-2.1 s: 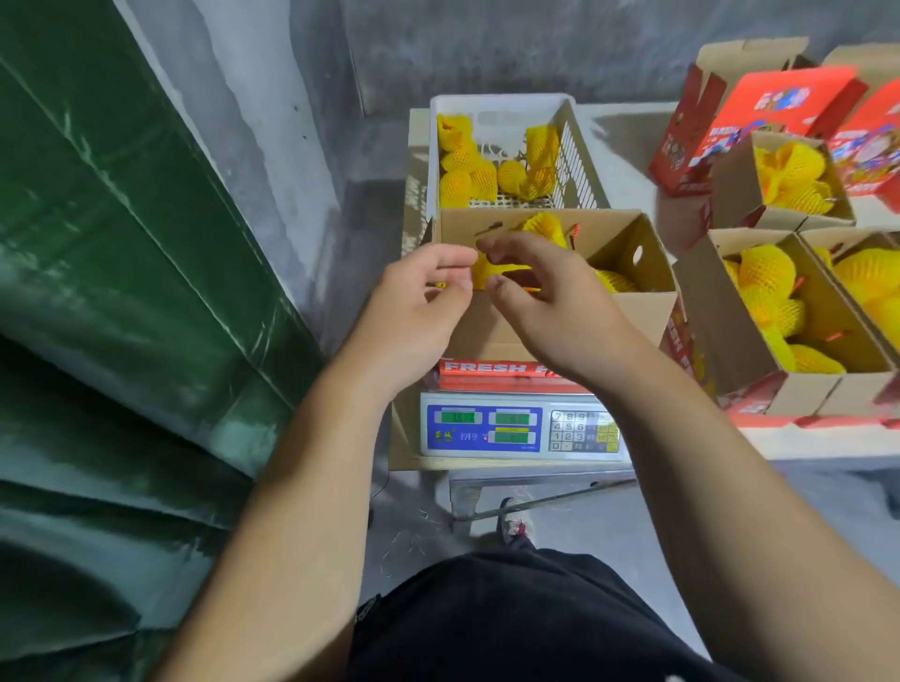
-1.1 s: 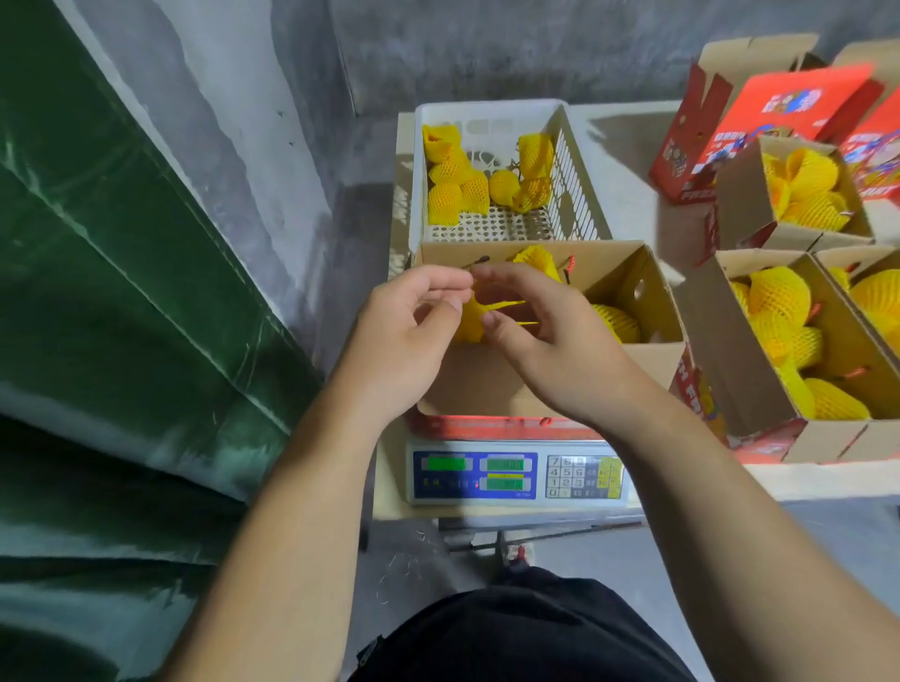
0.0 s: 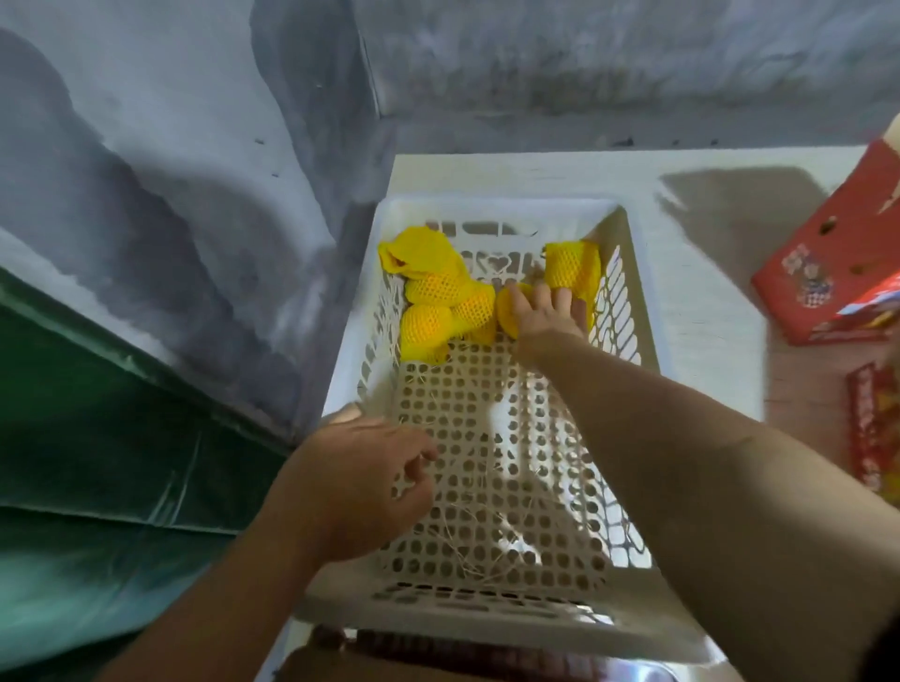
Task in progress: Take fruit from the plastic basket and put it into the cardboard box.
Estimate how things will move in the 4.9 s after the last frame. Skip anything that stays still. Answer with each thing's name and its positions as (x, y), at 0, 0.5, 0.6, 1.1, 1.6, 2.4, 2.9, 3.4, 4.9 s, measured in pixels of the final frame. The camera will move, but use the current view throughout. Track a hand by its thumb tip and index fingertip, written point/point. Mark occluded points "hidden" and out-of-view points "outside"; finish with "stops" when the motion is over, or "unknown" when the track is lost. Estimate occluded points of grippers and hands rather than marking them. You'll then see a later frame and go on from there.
orange fruit in yellow foam net: (516, 309) (526, 356) (510, 374) (416, 511) outside hidden outside hidden outside
left hand: (433, 469)/(433, 459) (440, 480)/(435, 461) (446, 483)/(448, 438) (451, 529)/(438, 444) outside unknown
right hand: (529, 345)/(514, 288) (532, 389)/(517, 335) (494, 397)/(505, 341) (436, 493)/(472, 427) outside outside outside outside outside

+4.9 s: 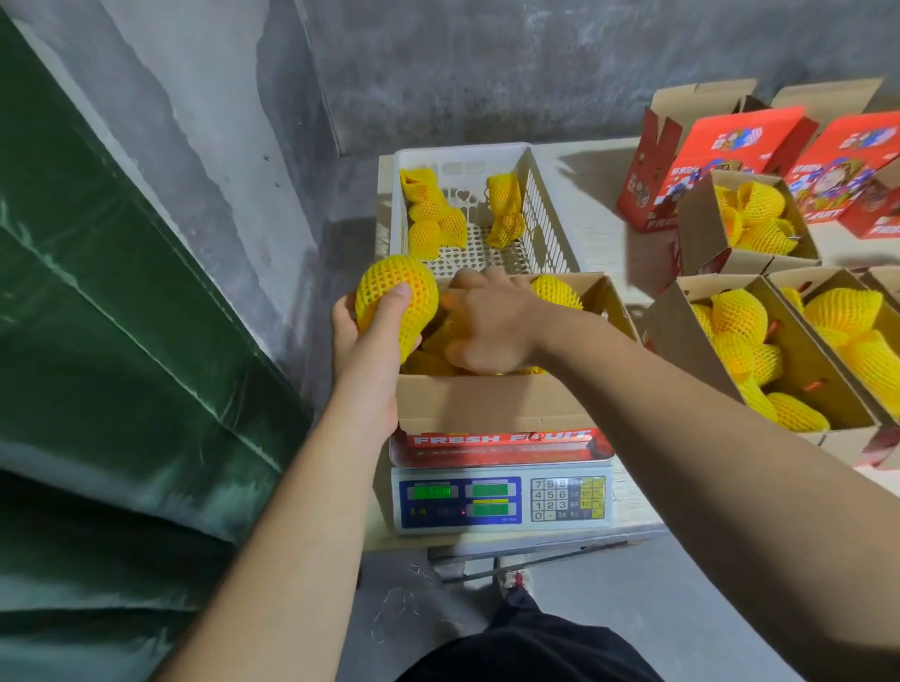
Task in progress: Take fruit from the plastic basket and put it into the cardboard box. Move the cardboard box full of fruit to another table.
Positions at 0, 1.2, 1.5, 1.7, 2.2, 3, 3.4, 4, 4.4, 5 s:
orange fruit in yellow foam net: (397, 298) (447, 327) hidden hidden hidden hidden hidden hidden hidden (441, 370)
orange fruit in yellow foam net: (453, 335) (533, 235) (487, 279) (474, 307) (506, 321) (472, 285) (438, 337) (426, 314) stops
left hand: (401, 276)/(364, 278) (450, 303)/(403, 249) (484, 319)/(456, 277) (460, 348)/(445, 321) (480, 379)/(484, 341) (428, 303)/(425, 298) (411, 353)/(420, 340) (416, 364)/(428, 353) (412, 343)/(425, 330) (407, 334)/(412, 298)
right hand: (440, 349)/(439, 329) (515, 268)/(528, 201) (499, 244)/(470, 253) (469, 298)/(476, 270) (488, 319)/(501, 293) (444, 296)/(473, 253) (438, 376)/(440, 317) (447, 387)/(448, 339) (458, 366)/(455, 326) (604, 341)/(628, 285)

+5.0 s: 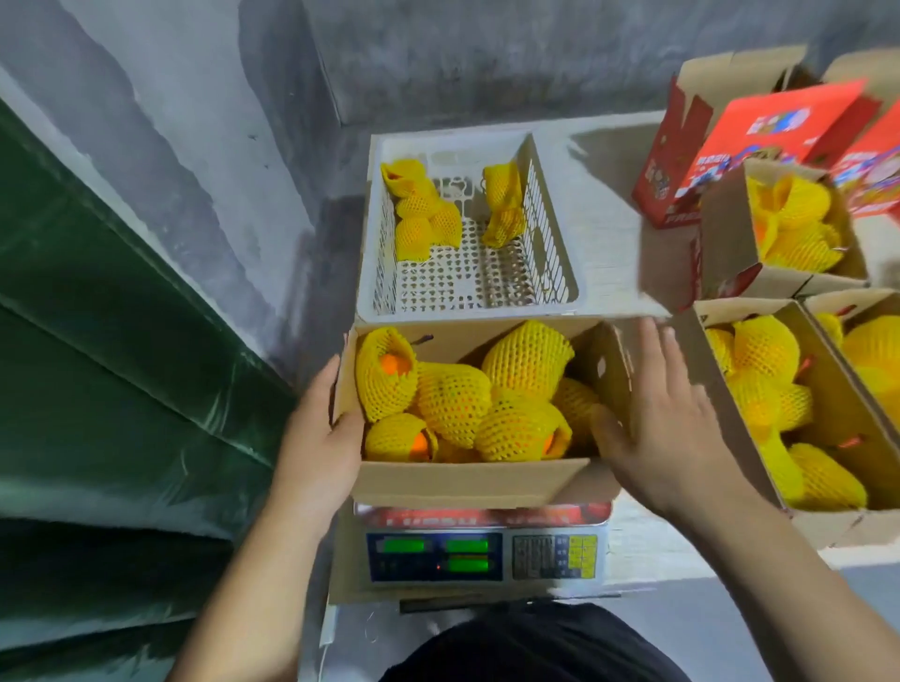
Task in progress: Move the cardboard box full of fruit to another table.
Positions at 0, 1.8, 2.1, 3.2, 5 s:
open cardboard fruit box: (485, 415) outside outside outside outside
right hand: (595, 408)/(628, 337) outside outside outside unknown

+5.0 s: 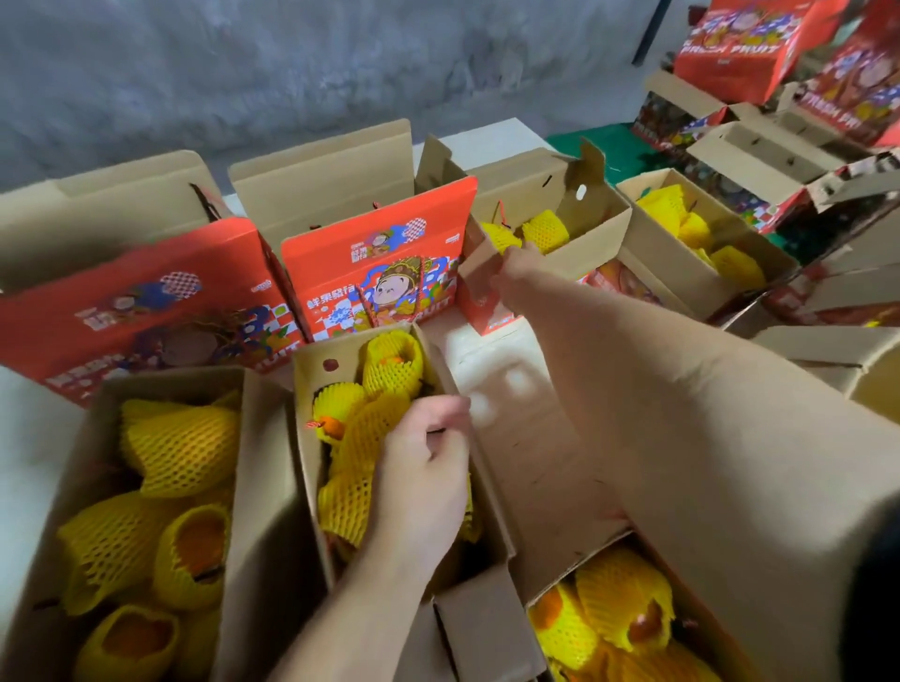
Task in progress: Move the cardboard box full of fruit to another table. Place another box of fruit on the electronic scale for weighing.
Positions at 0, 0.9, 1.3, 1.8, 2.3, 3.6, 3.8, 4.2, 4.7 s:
open cardboard fruit box: hidden (564, 328) (543, 316) (372, 489) outside hidden hidden hidden hidden
left hand: (451, 428)/(475, 401) (474, 491)/(503, 470) (470, 526)/(461, 456) unknown

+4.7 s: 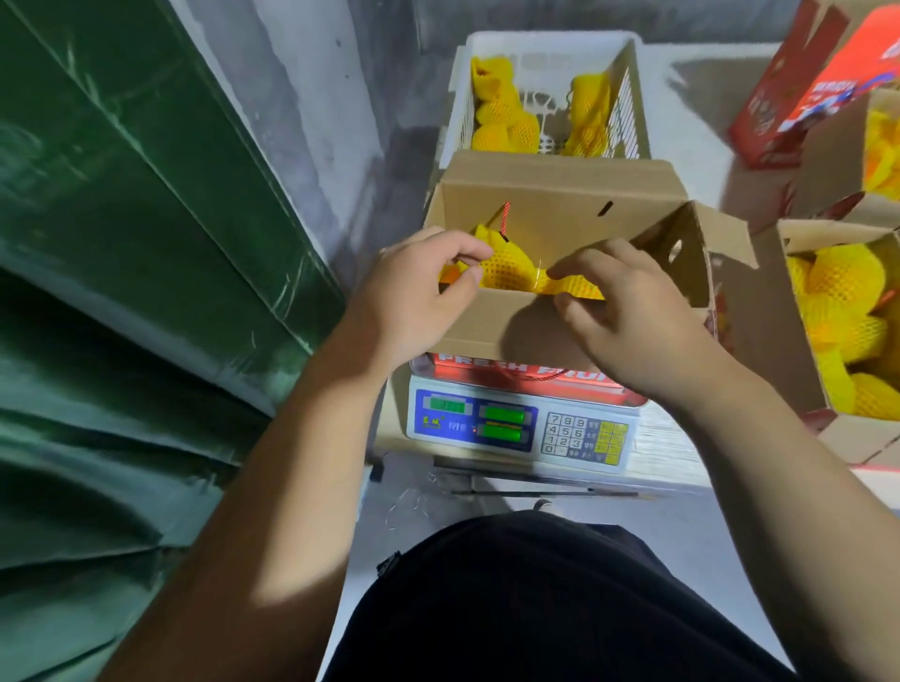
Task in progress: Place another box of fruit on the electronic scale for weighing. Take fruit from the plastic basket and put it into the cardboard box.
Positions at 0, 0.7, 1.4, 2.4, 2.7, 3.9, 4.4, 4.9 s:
bunch of fruit in yellow foam nets: (503, 120) (503, 120) (519, 117) (522, 147) (519, 149) (517, 173) (562, 86) (573, 156)
left hand: (473, 269)/(488, 253) (517, 116)/(538, 105) (518, 145)/(511, 123) (521, 156)/(497, 138) (523, 169)/(509, 151) (520, 180)/(512, 152) (564, 77)/(548, 86) (591, 164)/(567, 72)
right hand: (564, 302)/(557, 279) (617, 125)/(607, 107) (578, 116)/(606, 73) (522, 118)/(545, 139) (516, 147)/(534, 161) (530, 132)/(553, 169) outside/(573, 50) (618, 22)/(581, 96)

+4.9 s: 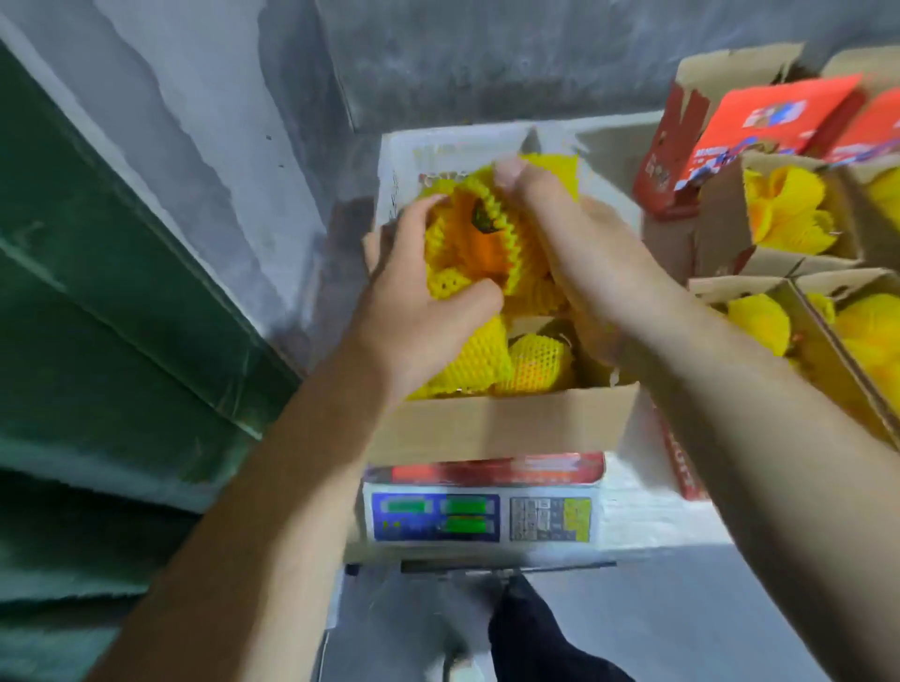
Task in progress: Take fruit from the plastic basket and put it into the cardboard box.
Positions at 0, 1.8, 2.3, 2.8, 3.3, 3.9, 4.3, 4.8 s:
bunch of fruit in yellow foam nets: (478, 274) (483, 352) stops
small orange fruit: hidden hidden (432, 200) (433, 237) (439, 190) (437, 171) (412, 254) (381, 324)
orange fruit in yellow foam net: hidden (453, 208) (453, 208) (459, 220) (482, 220) (503, 199) (489, 225) hidden
yellow foam net sleeve: hidden hidden (444, 216) (443, 248) (453, 190) (462, 165) (427, 213) (409, 270)
left hand: (492, 289)/(458, 204) (426, 234)/(442, 221) (439, 215)/(440, 205) (423, 254)/(430, 231) (464, 196)/(449, 198) (488, 188)/(435, 151) (452, 214)/(429, 225) (415, 299)/(412, 273)
right hand: (486, 181)/(472, 228) (826, 115)/(809, 115) (483, 216)/(472, 193) (471, 232)/(454, 206) (470, 211)/(465, 205) (469, 165)/(471, 184) (457, 205)/(481, 211) (382, 318)/(419, 221)

